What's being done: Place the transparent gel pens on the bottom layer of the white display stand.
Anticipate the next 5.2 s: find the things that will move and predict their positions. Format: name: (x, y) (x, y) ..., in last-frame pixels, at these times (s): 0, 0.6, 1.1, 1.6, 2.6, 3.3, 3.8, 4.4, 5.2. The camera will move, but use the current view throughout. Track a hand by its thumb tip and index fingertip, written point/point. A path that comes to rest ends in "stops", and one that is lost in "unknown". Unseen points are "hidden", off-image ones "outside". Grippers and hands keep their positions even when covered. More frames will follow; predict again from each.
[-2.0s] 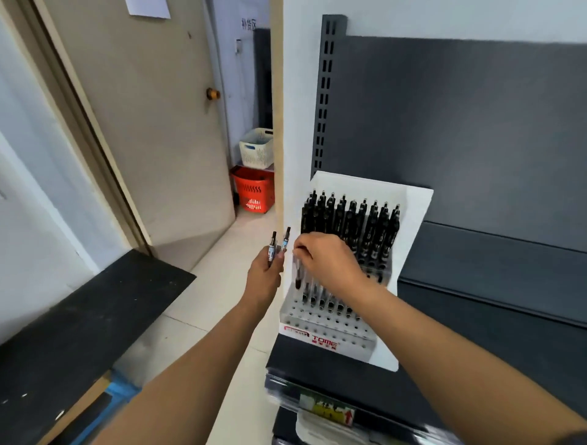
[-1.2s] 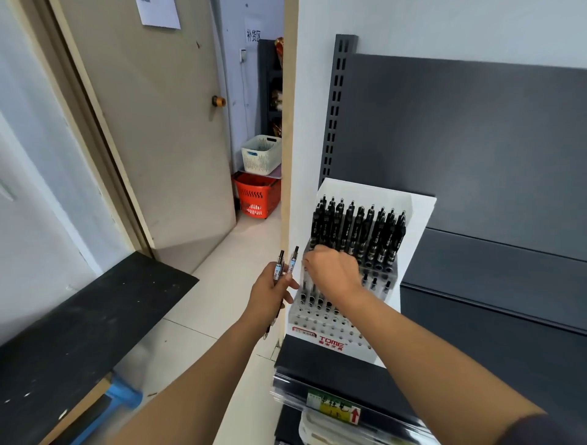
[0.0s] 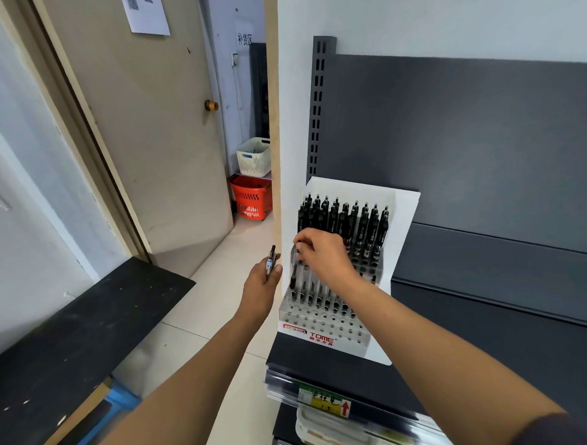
bunch of transparent gel pens: (270, 269) (262, 276) (275, 268) (271, 261) (288, 284) (302, 275) (301, 275) hidden hidden
transparent gel pen: hidden (271, 271) (288, 264) (299, 268) (302, 280) hidden hidden hidden hidden
left hand: (279, 261)/(283, 261) (273, 272)/(275, 273) (286, 264)/(291, 266) (279, 255)/(285, 259) (297, 277)/(295, 275) (303, 257)/(305, 256) (305, 262)/(298, 261) (311, 250)/(311, 249) outside
right hand: (299, 242)/(293, 242) (297, 259)/(292, 254) (288, 252)/(288, 252) (315, 239)/(312, 239) (305, 258)/(300, 259) (327, 246)/(323, 252) (318, 248)/(314, 250) (317, 258)/(318, 257) outside

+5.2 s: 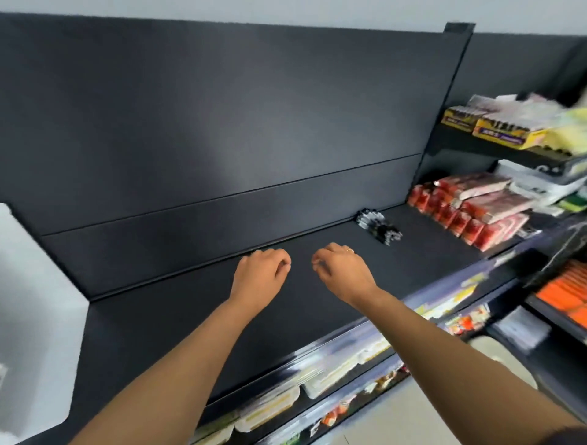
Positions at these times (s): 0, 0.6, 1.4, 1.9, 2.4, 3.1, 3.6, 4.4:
bunch of transparent gel pens: hidden hidden (363, 229) (347, 227) (277, 278) outside outside outside
left hand: (285, 260)/(287, 262) (377, 235)/(377, 225) (368, 237)/(359, 229) (351, 236)/(357, 230) (270, 261)/(279, 265) outside outside outside
right hand: (317, 262)/(313, 259) (395, 228)/(390, 225) (375, 232)/(369, 228) (349, 227)/(348, 233) (276, 276)/(277, 285) outside outside outside

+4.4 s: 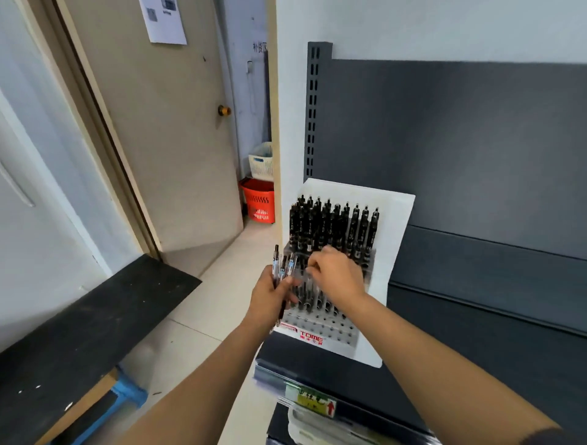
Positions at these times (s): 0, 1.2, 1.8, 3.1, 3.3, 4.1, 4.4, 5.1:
bunch of transparent gel pens: (283, 277) (288, 285) (296, 293) (311, 275) (313, 275) hidden hidden hidden
transparent gel pen: hidden hidden hidden hidden hidden (333, 298) (352, 285) (339, 293)
left hand: (289, 274)/(290, 271) (294, 281)/(292, 295) (303, 290)/(307, 286) (311, 275)/(310, 277) (312, 280)/(312, 280) (340, 284)/(344, 282) (337, 273)/(342, 271) (330, 275)/(328, 269)
right hand: (307, 263)/(310, 268) (321, 260)/(325, 271) (319, 254)/(321, 267) (332, 260)/(337, 266) (330, 265)/(336, 267) (341, 257)/(336, 257) (362, 252)/(358, 258) (339, 270)/(343, 267)

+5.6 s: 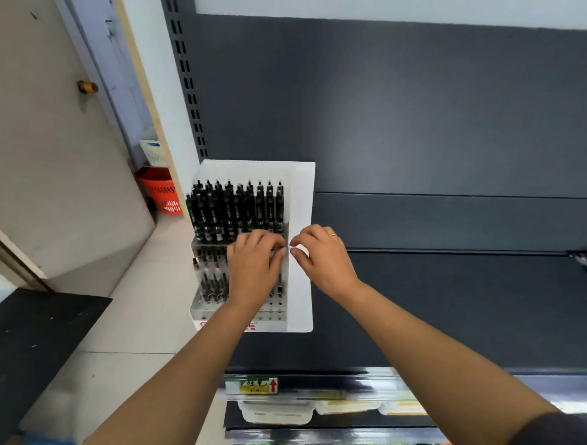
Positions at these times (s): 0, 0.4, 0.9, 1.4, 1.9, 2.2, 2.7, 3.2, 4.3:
bunch of transparent gel pens: hidden outside outside outside (564, 275) (558, 276) (545, 277) (455, 295) (247, 299)
left hand: (281, 249)/(281, 245) (467, 264)/(460, 265) outside outside outside/(586, 273) outside/(575, 269) (574, 276)/(563, 268) (474, 281)/(482, 281) (265, 274)/(263, 281)
right hand: (292, 247)/(292, 242) (478, 273)/(470, 270) outside outside outside outside (576, 271)/(571, 271) (485, 290)/(474, 288) (253, 237)/(248, 252)

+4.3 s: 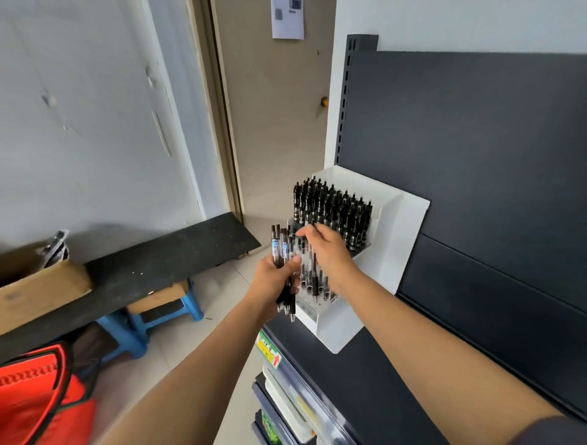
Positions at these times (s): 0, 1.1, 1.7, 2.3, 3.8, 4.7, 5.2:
bunch of transparent gel pens: (283, 272) (295, 256) (295, 263) (324, 265) (317, 259) (304, 265) (302, 267)
transparent gel pen: (314, 266) (318, 255) (318, 272) hidden hidden hidden hidden
transparent gel pen: hidden hidden hidden hidden (318, 267) (322, 281) (320, 281)
left hand: (300, 259)/(295, 262) (299, 248)/(297, 246) (299, 251)/(301, 253) (329, 257)/(336, 262) (324, 257)/(326, 253) (306, 263)/(308, 266) (304, 264)/(306, 261)
right hand: (305, 226)/(295, 234) (329, 224)/(331, 230) (326, 247)/(329, 254) (339, 240)/(334, 244) (340, 235)/(336, 237) (330, 259)/(331, 263) (324, 264)/(328, 269)

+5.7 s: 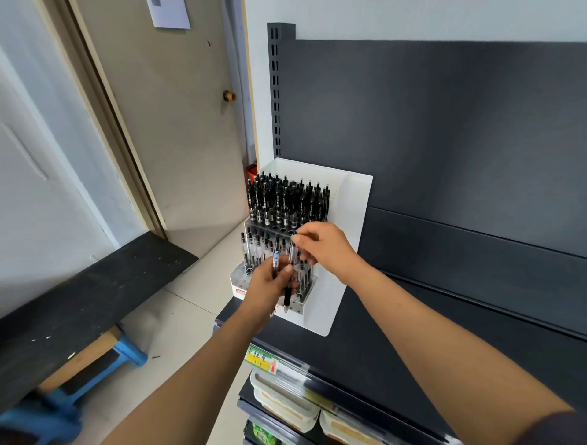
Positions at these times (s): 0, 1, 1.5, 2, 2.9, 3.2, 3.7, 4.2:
bunch of transparent gel pens: (275, 266) (253, 251) (261, 263) (266, 270) (285, 269) (284, 266) hidden hidden
left hand: (289, 266)/(295, 265) (259, 249)/(262, 250) (261, 268)/(267, 259) (278, 259)/(277, 257) (240, 235)/(246, 224) (245, 234)/(251, 233) (333, 265)/(339, 262) outside
right hand: (295, 238)/(292, 240) (296, 248)/(299, 250) (292, 255)/(293, 254) (279, 239)/(276, 239) (285, 250)/(286, 249) (285, 251)/(286, 250) (353, 267)/(356, 261) outside

